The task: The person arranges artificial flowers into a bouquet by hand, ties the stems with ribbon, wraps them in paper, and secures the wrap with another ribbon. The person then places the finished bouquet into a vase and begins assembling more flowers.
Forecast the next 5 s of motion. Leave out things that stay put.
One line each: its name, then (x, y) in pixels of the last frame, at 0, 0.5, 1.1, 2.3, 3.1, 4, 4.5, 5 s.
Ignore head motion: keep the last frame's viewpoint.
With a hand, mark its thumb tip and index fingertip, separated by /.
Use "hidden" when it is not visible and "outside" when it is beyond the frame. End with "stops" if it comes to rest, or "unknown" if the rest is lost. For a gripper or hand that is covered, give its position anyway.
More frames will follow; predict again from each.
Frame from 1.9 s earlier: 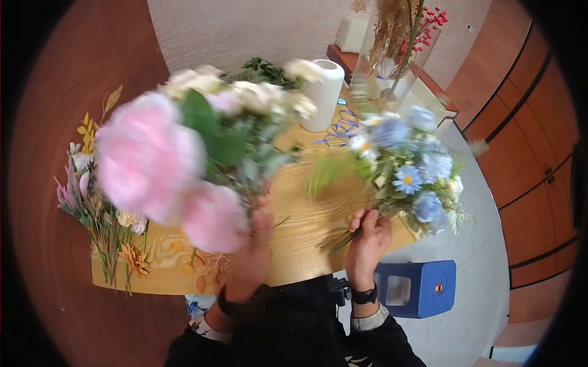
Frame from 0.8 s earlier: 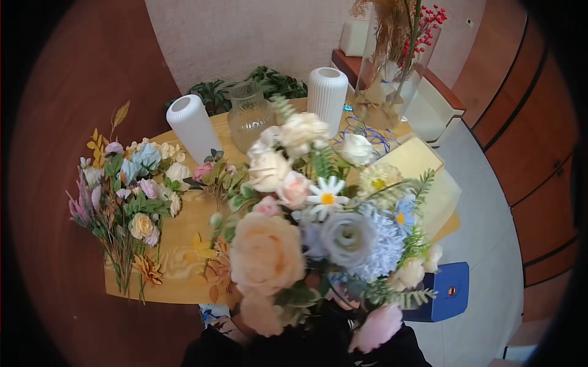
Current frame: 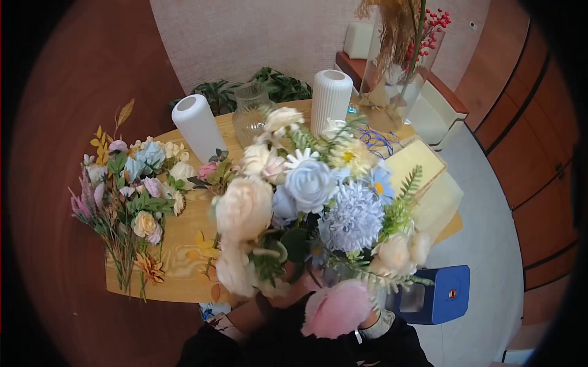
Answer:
mixed pastel flower bouquet: (317, 211) (310, 198) (309, 228) (342, 244) (336, 227) (381, 168) (381, 165) (388, 163)
left hand: (324, 286)/(326, 268) (319, 261)/(320, 240) (321, 255)/(320, 233) (323, 265)/(325, 237) unknown
right hand: (323, 300)/(310, 311) (298, 261)/(290, 251) (333, 288)/(333, 267) (349, 290)/(347, 273) (342, 270)/(337, 253) (327, 212)/(332, 226) (347, 186)/(337, 205) (338, 219)/(336, 231)

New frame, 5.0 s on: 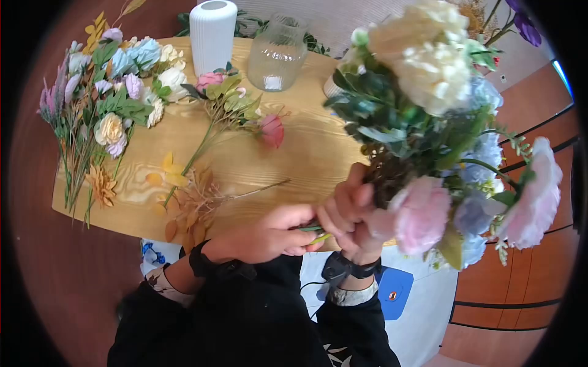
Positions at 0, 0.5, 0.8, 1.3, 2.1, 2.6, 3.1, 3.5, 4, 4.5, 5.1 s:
mixed pastel flower bouquet: (436, 151) (436, 146) (420, 189) (412, 163) (444, 169) (444, 180) (426, 147) (361, 209) (356, 203) (388, 171) (368, 144)
orange autumn leaf sprig: (198, 202) (198, 202) (198, 202) (198, 202) (198, 202) (198, 202) (198, 202) (198, 202) (198, 202) (157, 172) (157, 175)
left hand: (315, 237)/(321, 236) (327, 215)/(324, 216) (321, 217)/(328, 196) (314, 225)/(315, 211) (319, 213)/(331, 209) (310, 193)/(329, 199) (317, 226)/(318, 231) (305, 228)/(312, 207) (305, 223)/(317, 198) (190, 185)/(195, 170) (308, 244)/(310, 239)
right hand: (379, 186)/(361, 198) (352, 174)/(357, 188) (343, 202)/(342, 209) (340, 172)/(348, 191) (370, 172)/(377, 198) (381, 182)/(359, 220) (343, 174)/(347, 211) (370, 260)/(369, 271) (370, 254)/(370, 263) (327, 205)/(329, 214) (307, 199)/(325, 217)

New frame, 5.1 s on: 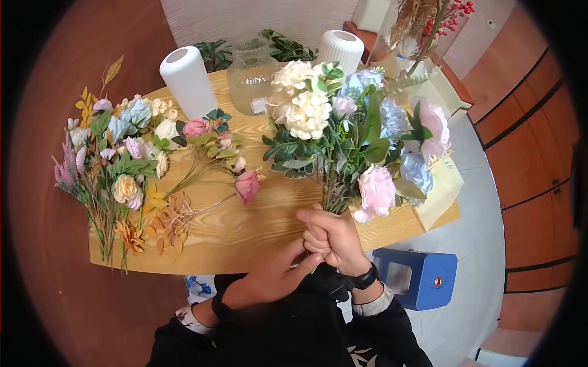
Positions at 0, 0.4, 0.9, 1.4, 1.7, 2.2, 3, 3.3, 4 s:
mixed pastel flower bouquet: (354, 142) (360, 142) (347, 144) (349, 150) (370, 140) (373, 146) (341, 139) (353, 142) (351, 136)
left hand: (315, 256)/(320, 250) (324, 250)/(330, 253) (313, 208)/(315, 194) (304, 192)/(304, 186) (309, 220)/(304, 197) (318, 203)/(318, 194) (299, 204)/(296, 192) (284, 199)/(282, 181) (292, 176)/(298, 172)
right hand: (304, 214)/(325, 228) (314, 208)/(332, 223) (304, 226)/(328, 238) (302, 211)/(306, 204) (308, 216)/(306, 199) (312, 224)/(317, 190) (323, 206)/(309, 213) (331, 195)/(301, 199) (329, 204)/(299, 207)

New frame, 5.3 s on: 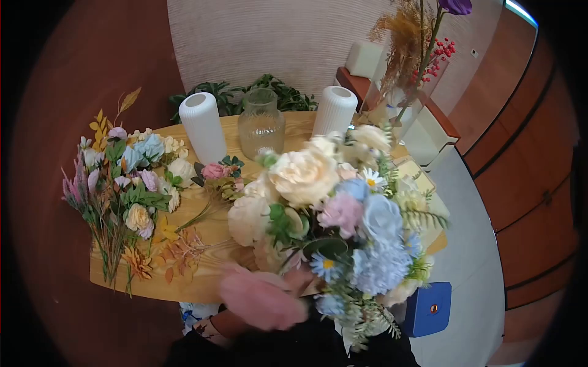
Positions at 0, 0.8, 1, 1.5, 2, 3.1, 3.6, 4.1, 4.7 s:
mixed pastel flower bouquet: (335, 225) (322, 216) (319, 213) (323, 248) (317, 178) (257, 155) (302, 214) (291, 181) (305, 230)
left hand: (328, 272)/(333, 252) (278, 307)/(285, 289) (303, 291)/(310, 273) (289, 299)/(295, 283) (305, 263)/(308, 248) (294, 205)/(293, 212) (289, 253)/(300, 253) (301, 266)/(305, 253) (258, 257)/(280, 261)
right hand: (355, 315)/(354, 306) (330, 274)/(330, 261) (321, 264)/(322, 249) (326, 283)/(326, 266) (301, 262)/(299, 242) (307, 256)/(289, 257) (322, 289)/(315, 276) (288, 288)/(285, 276) (275, 285)/(272, 271)

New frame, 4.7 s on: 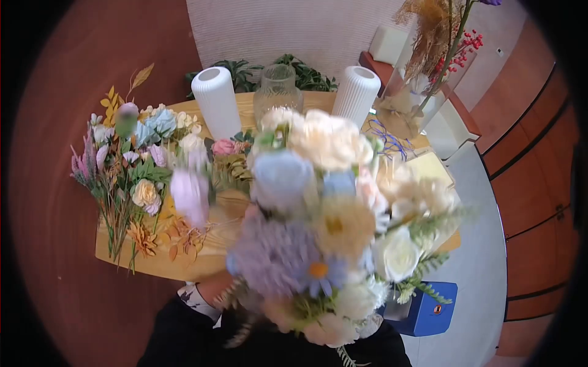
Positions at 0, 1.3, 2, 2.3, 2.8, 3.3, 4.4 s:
mixed pastel flower bouquet: (317, 216) (317, 228) (237, 137) (218, 147) (257, 164) (278, 177) (329, 224)
left hand: (264, 241)/(287, 246) (296, 234)/(299, 246) (294, 186)/(271, 205) (287, 170)/(264, 195) (307, 182)/(284, 209) (305, 222)/(283, 239) (339, 232)/(335, 240)
right hand: (280, 271)/(279, 255) (287, 253)/(291, 245) (296, 263)/(287, 259) (293, 258)/(282, 245) (296, 248)/(290, 251) (296, 267)/(278, 264) (349, 292)/(347, 279)

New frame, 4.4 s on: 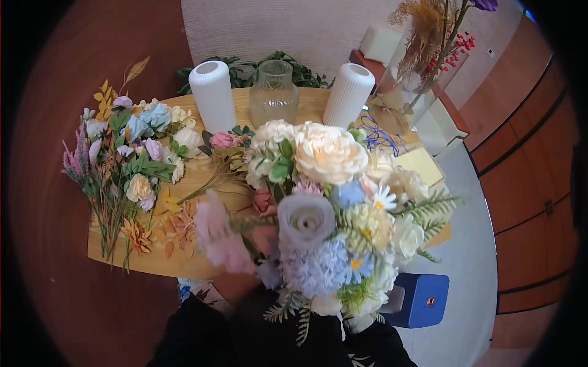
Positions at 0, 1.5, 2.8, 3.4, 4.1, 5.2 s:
mixed pastel flower bouquet: (326, 216) (391, 173) (389, 214) (450, 224) (423, 206) (413, 200)
left hand: (338, 222)/(335, 230) (347, 216)/(348, 200) (325, 285)/(329, 294) (247, 234)/(235, 200) (304, 256)/(309, 226) (332, 240)/(326, 234)
right hand: (347, 284)/(344, 271) (349, 213)/(339, 200) (349, 255)/(359, 267) (405, 242)/(413, 251) (382, 218)/(384, 234) (362, 194)/(362, 214)

